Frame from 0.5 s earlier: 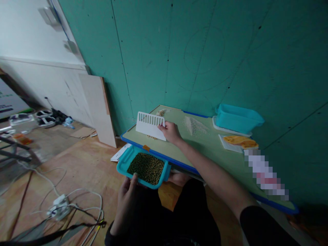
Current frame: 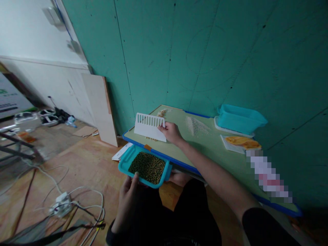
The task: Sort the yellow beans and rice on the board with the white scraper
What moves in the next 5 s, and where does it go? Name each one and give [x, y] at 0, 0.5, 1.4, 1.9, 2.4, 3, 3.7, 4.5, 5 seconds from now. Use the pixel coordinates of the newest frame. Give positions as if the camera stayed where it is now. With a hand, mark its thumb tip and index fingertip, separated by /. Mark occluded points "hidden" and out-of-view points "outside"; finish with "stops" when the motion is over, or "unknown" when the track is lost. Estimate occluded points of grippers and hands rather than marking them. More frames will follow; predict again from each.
white slotted scraper: [150, 127] [148, 129] [147, 130] [149, 132] [159, 134] [176, 141] [170, 142] [162, 137] [163, 136]
right hand: [158, 127]/[160, 130] [157, 128]/[158, 131] [156, 130]/[157, 133] [157, 132]/[158, 135] [168, 137]/[168, 138] [185, 145]/[186, 146] [179, 146]/[179, 146] [171, 142]/[172, 143] [173, 138]/[173, 138]

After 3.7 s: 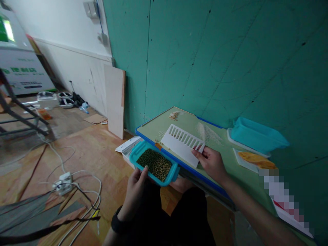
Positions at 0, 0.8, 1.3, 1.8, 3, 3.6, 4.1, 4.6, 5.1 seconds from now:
white slotted scraper: [182, 145] [176, 138] [177, 137] [185, 129] [177, 134] [178, 136] [183, 137] [183, 139] [201, 150]
teal container of green and yellow beans: [154, 164] [153, 163] [153, 163] hidden [153, 165] [153, 167] [157, 171] [157, 170] [158, 172]
right hand: [192, 151]/[191, 151] [185, 145]/[185, 146] [187, 141]/[186, 142] [193, 133]/[194, 135] [185, 137]/[187, 139] [187, 139]/[188, 140] [194, 140]/[195, 142] [193, 141]/[194, 142] [213, 155]/[212, 156]

